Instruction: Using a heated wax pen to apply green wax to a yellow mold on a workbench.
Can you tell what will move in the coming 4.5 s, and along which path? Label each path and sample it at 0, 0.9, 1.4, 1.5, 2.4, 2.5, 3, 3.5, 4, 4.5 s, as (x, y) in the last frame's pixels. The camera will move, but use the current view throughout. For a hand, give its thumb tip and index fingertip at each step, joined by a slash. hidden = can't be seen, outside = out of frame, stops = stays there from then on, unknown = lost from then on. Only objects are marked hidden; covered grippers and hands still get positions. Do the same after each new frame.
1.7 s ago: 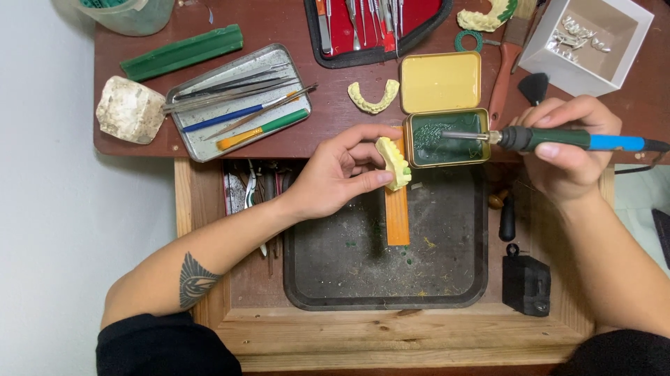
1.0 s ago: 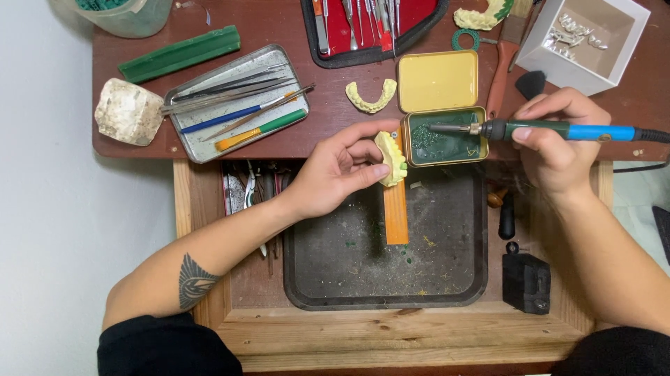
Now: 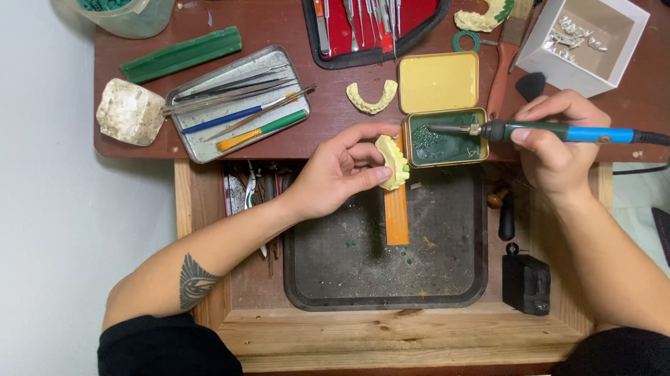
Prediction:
green and blue heated wax pen: (540, 133) (541, 131) (544, 148) (539, 151) (530, 156) stops
right hand: (517, 131)/(529, 122) (518, 129)/(529, 121) (530, 160)/(531, 133) (525, 166)/(525, 137) (510, 174)/(515, 145) (511, 174)/(516, 146) (510, 174)/(514, 146) (511, 174)/(516, 144) (510, 173)/(515, 145) (515, 168)/(519, 140)

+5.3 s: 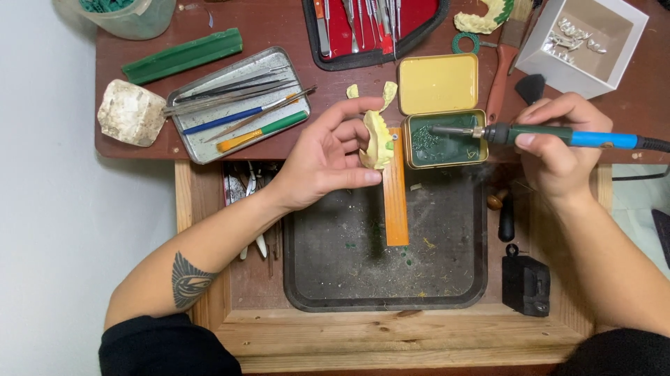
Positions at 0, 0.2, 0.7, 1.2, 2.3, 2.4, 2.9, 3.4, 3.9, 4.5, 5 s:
green and blue heated wax pen: (541, 135) (540, 135) (539, 135) (539, 135) (532, 160) stops
yellow dental mold with a green wax spot: (378, 141) (383, 144) (389, 146) (389, 168) (389, 175) stops
left hand: (379, 181)/(381, 105) (381, 181)/(381, 112) (382, 173)/(387, 110) (382, 196)/(389, 145) (378, 186)/(406, 154) stops
right hand: (522, 137)/(532, 125) (521, 136)/(529, 124) (519, 135)/(529, 125) (519, 134)/(531, 126) (515, 178)/(515, 148) (516, 178)/(516, 149) (513, 178)/(515, 149) stops

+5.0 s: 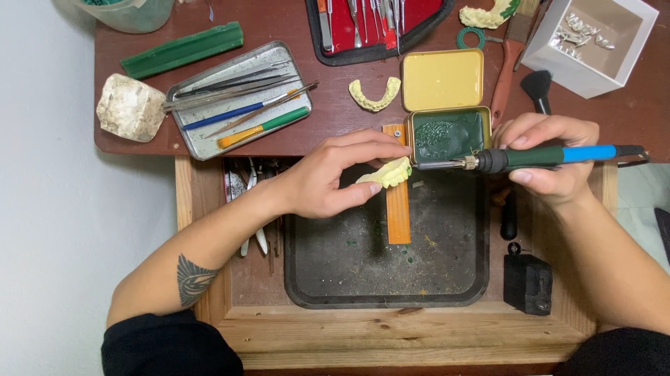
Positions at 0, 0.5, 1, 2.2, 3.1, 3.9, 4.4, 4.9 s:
green and blue heated wax pen: (534, 158) (546, 135) (544, 133) (549, 134) (537, 156) stops
left hand: (378, 185)/(407, 153) (390, 196)/(409, 150) (393, 198)/(412, 153) (392, 197)/(411, 150) (377, 186)/(410, 151) stops
right hand: (513, 175)/(518, 147) (523, 139)/(536, 123) (522, 135)/(536, 122) (527, 135)/(540, 123) (518, 175)/(522, 145) (515, 176)/(518, 146) stops

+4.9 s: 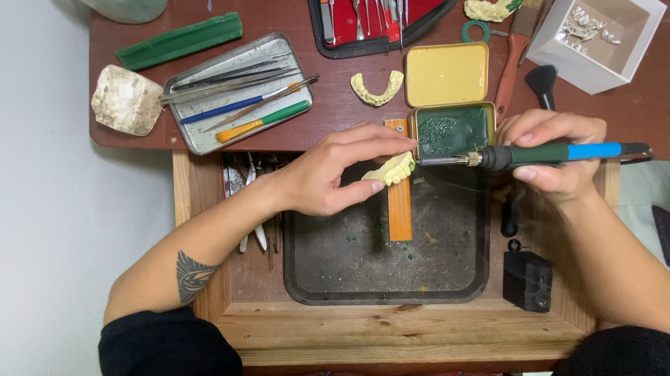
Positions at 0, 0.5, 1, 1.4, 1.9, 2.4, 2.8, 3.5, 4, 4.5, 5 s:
green and blue heated wax pen: (538, 155) (540, 153) (540, 153) (567, 131) (576, 122) (572, 123) (568, 124) (547, 132) (547, 132) (550, 134) (542, 152)
yellow dental mold with a green wax spot: (394, 169) (393, 169) (393, 170) (395, 174) (396, 194) (389, 207) (383, 204) (402, 175) stops
left hand: (380, 182)/(413, 147) (380, 181)/(413, 146) (380, 181)/(413, 146) (388, 186)/(401, 154) (386, 213)/(400, 168) (372, 225)/(402, 174) (363, 217)/(402, 175) (394, 192)/(406, 150) stops
right hand: (517, 174)/(523, 143) (519, 172)/(523, 144) (518, 171)/(524, 143) (556, 146)/(557, 120) (568, 136)/(568, 111) (563, 132)/(563, 110) (560, 134)/(560, 112) (525, 133)/(538, 119) (524, 132)/(538, 120) (528, 135)/(540, 120) (524, 172)/(525, 140)

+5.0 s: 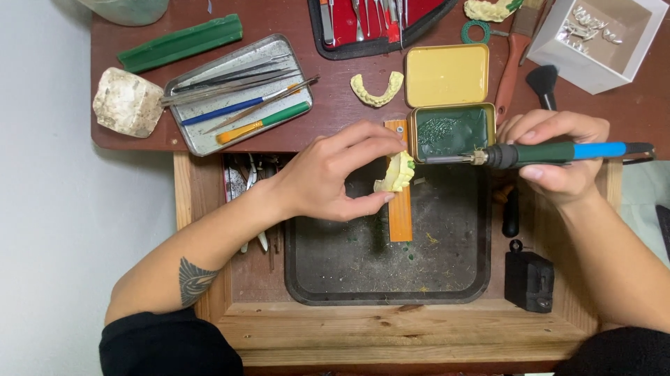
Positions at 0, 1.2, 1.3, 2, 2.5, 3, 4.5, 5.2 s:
green and blue heated wax pen: (542, 154) (540, 154) (540, 154) (539, 154) (539, 154) (554, 144) (566, 123) (560, 128)
yellow dental mold with a green wax spot: (399, 172) (398, 172) (399, 172) (398, 173) (397, 173) (398, 174) (378, 197) (375, 175)
left hand: (393, 193)/(403, 149) (392, 192)/(403, 148) (391, 192)/(403, 148) (390, 191)/(403, 149) (390, 192)/(403, 148) (391, 191)/(403, 150) (353, 211)/(395, 170) (353, 185)/(394, 153)
right hand: (524, 173)/(526, 141) (519, 173)/(522, 142) (519, 173)/(522, 142) (519, 173)/(522, 142) (518, 173)/(522, 142) (538, 158)/(539, 130) (559, 134)/(557, 111) (545, 135)/(548, 114)

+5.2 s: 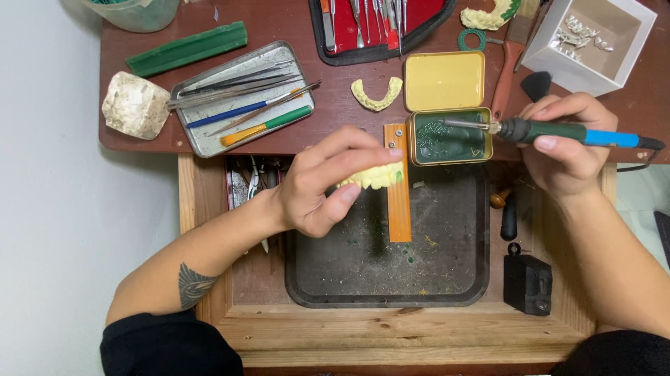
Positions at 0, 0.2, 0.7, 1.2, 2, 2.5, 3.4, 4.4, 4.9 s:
green and blue heated wax pen: (554, 132) (548, 137) (542, 134) (540, 134) (542, 133) (544, 133) (536, 150) stops
yellow dental mold with a green wax spot: (375, 175) (379, 144) (395, 150) stops
left hand: (353, 184)/(392, 154) (366, 154)/(392, 125) (377, 159)/(400, 135) (375, 158)/(400, 132) (375, 159)/(400, 133) (375, 160)/(401, 133) (371, 155)/(400, 135) stops
right hand: (539, 139)/(542, 119) (532, 141)/(537, 122) (521, 137)/(530, 123) (521, 136)/(531, 122) (524, 134)/(531, 123) (525, 135)/(533, 124) (517, 167)/(520, 137) stops

